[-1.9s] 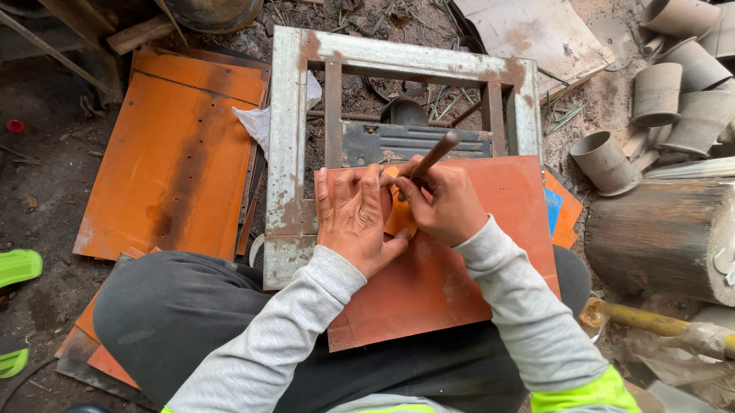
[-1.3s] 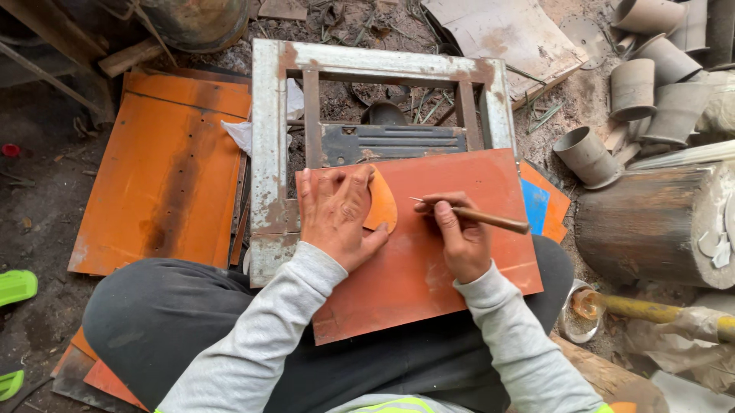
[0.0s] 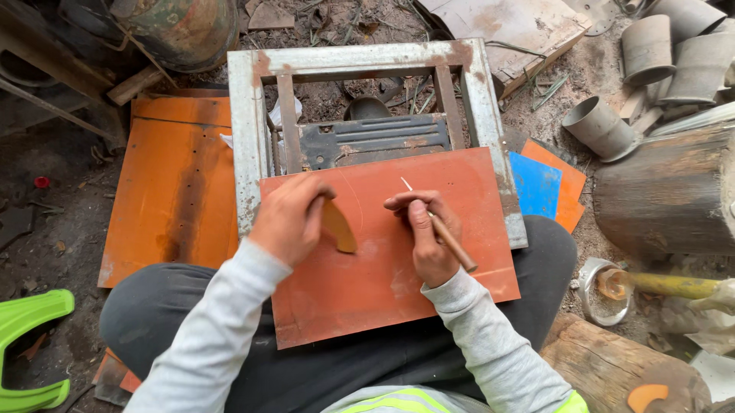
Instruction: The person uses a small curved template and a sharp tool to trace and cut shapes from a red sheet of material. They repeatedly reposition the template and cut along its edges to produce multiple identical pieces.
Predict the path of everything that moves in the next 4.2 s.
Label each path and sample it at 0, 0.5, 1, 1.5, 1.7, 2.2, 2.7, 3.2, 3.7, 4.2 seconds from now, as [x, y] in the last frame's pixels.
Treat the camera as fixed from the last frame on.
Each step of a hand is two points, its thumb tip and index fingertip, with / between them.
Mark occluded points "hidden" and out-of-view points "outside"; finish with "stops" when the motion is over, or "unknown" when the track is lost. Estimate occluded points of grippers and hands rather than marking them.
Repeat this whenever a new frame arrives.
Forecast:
curved orange template: [336, 225] [383, 191] [380, 192] [377, 192] stops
wooden-handled scribing tool: [442, 231] [397, 234] [398, 238] [394, 241] stops
left hand: [319, 199]/[326, 195] [343, 170]/[355, 161] [352, 189]/[369, 161] [352, 184]/[371, 159] [353, 182]/[370, 161] [351, 181]/[370, 161] [350, 174]/[370, 163] [357, 174]/[370, 163] stops
right hand: [415, 202]/[400, 199] [390, 224]/[390, 204] [386, 238]/[386, 208] [378, 237]/[379, 214] [373, 240]/[378, 217] stops

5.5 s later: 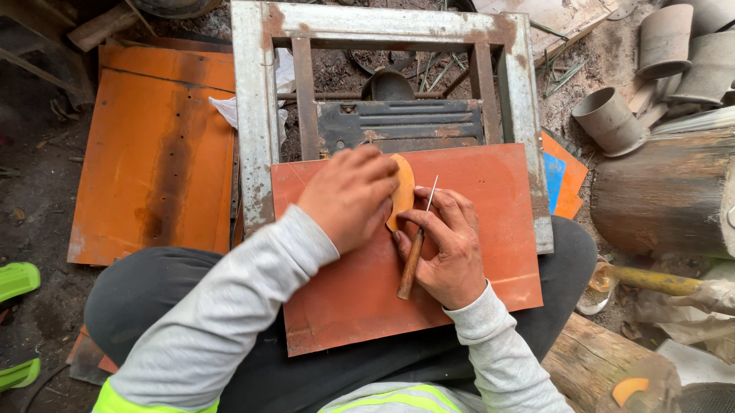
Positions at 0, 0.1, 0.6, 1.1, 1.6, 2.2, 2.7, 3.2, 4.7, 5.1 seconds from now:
curved orange template: [403, 189] [404, 187] [398, 190] [400, 188] [401, 192] [401, 191] [390, 178] [374, 172] [388, 198] [392, 190]
wooden-handled scribing tool: [417, 242] [421, 241] [464, 155] [457, 160] [474, 262] [441, 281] [483, 180] [394, 100] [398, 152] [503, 192]
left hand: [386, 202]/[392, 179] [389, 212]/[395, 181] [395, 234]/[393, 186] [396, 232]/[392, 186] [397, 234]/[396, 190] [391, 227]/[401, 200] [398, 221]/[397, 205] [399, 221]/[394, 207] [396, 228]/[365, 154] [391, 222]/[369, 152]
right hand: [398, 235]/[402, 215] [405, 236]/[407, 209] [433, 150]/[426, 151] [425, 152]/[418, 154] [444, 252]/[429, 252] [421, 261]/[413, 249] [447, 178]/[443, 177] [371, 131]/[377, 133] [380, 173]/[382, 167] [476, 175]/[463, 169]

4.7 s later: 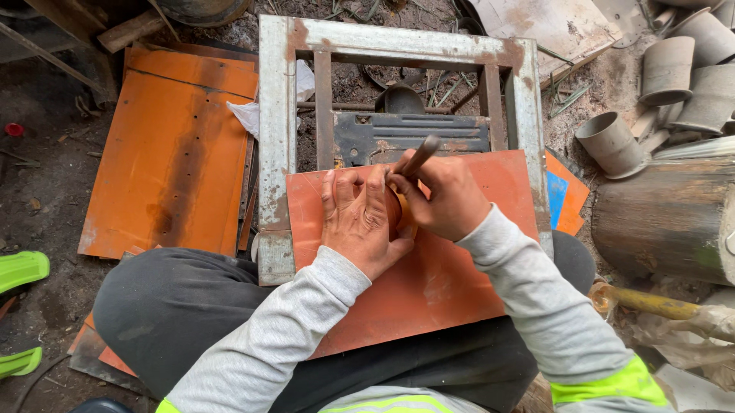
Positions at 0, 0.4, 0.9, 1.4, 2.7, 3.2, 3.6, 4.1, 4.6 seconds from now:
red rectangular sheet: [415, 251] [414, 251] [410, 263] [407, 264] [407, 253] stops
curved orange template: [402, 206] [407, 199] [404, 207] [397, 203] [429, 198] stops
wooden-handled scribing tool: [415, 163] [512, 206] [486, 234] [496, 235] [447, 240] stops
left hand: [408, 235]/[383, 163] [404, 230]/[388, 162] [409, 239]/[395, 180] [372, 237]/[378, 217] [410, 163]/[418, 157] [407, 166]/[417, 158] stops
right hand: [396, 182]/[399, 177] [487, 189]/[475, 183] [463, 213]/[447, 207] [473, 214]/[457, 211] [430, 234]/[436, 210] stops

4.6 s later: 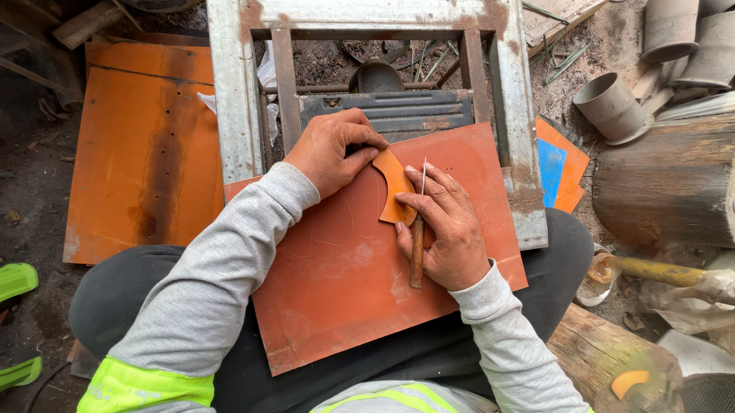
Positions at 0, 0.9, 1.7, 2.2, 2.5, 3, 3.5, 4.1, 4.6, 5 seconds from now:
red rectangular sheet: [378, 244] [377, 248] [373, 249] [374, 247] [374, 248] [373, 249] [375, 251] [374, 251] [373, 252] [362, 248]
curved orange template: [396, 187] [396, 188] [399, 188] [399, 187] [400, 188] [400, 187] [401, 190] [400, 189] [397, 188] [381, 170]
wooden-handled scribing tool: [419, 228] [418, 230] [458, 159] [451, 160] [450, 165] [451, 166] [453, 256] [440, 273] [559, 247] [401, 89]
left hand: [375, 152]/[385, 142] [375, 155]/[387, 140] [389, 222]/[391, 182] [389, 222]/[391, 184] [388, 221]/[391, 181] [388, 222]/[391, 182] [391, 225]/[390, 185] [386, 217]/[395, 199] [377, 220]/[393, 198] [392, 222]/[394, 200]
right hand: [400, 224]/[401, 197] [401, 226]/[401, 200] [425, 146]/[417, 149] [419, 153]/[413, 153] [421, 157]/[412, 155] [421, 159]/[413, 156] [436, 227]/[429, 225] [415, 254]/[405, 244] [518, 216]/[510, 213] [378, 124]/[382, 125]

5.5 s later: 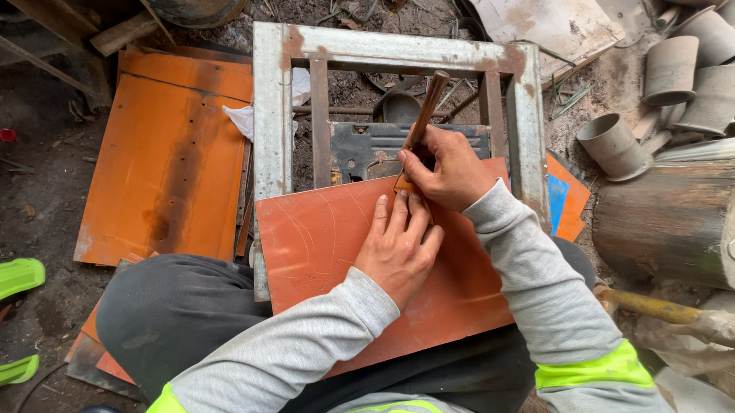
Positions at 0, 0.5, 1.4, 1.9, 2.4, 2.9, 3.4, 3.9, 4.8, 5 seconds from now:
red rectangular sheet: [392, 266] [396, 274] [402, 265] [402, 271] [392, 284] [393, 284] [387, 283] [384, 282] stops
curved orange template: [408, 187] [427, 215] [415, 197] [424, 215] [414, 231] [389, 228] [430, 225] [436, 220] stops
wooden-handled scribing tool: [420, 123] [517, 150] [439, 182] [504, 224] [497, 251] [504, 259] [467, 276] [462, 275] stops
left hand: [423, 243]/[420, 228] [410, 236]/[422, 195] [413, 245]/[408, 178] [416, 238]/[407, 174] [421, 268]/[409, 230] [361, 218]/[366, 206] [411, 182]/[425, 175] [409, 195]/[428, 182] stops
right hand: [400, 153]/[407, 154] [477, 176]/[479, 175] [419, 208]/[419, 205] [456, 210]/[447, 205] [477, 226]/[464, 210] [484, 223]/[465, 227] [439, 271]/[455, 234] [439, 263]/[447, 232] stops

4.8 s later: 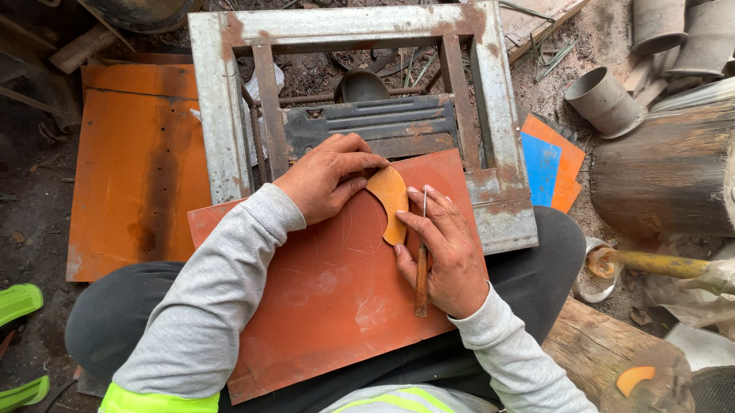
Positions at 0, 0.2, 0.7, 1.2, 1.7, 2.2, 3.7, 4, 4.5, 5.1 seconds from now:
curved orange template: [393, 201] [392, 200] [393, 201] [397, 198] [393, 196] [394, 196] [380, 190] [379, 188] [382, 188] [388, 205]
wooden-handled scribing tool: [423, 257] [422, 256] [421, 257] [426, 258] [459, 170] [451, 191] [475, 193] [404, 122] [404, 104] [433, 182]
left hand: [363, 182]/[382, 163] [364, 180]/[382, 162] [365, 179]/[382, 163] [387, 238]/[396, 203] [393, 249]/[393, 211] [395, 249]/[395, 206] [388, 245]/[389, 221] [392, 244]/[385, 228] [391, 240]/[387, 226] [388, 243]/[377, 183]
right hand: [399, 247]/[401, 213] [399, 247]/[400, 213] [399, 248]/[401, 215] [406, 245]/[405, 211] [422, 161]/[416, 161] [418, 176]/[415, 177] [434, 182]/[434, 174] [364, 135]/[380, 152] [364, 127]/[386, 144] [394, 200]/[408, 213]

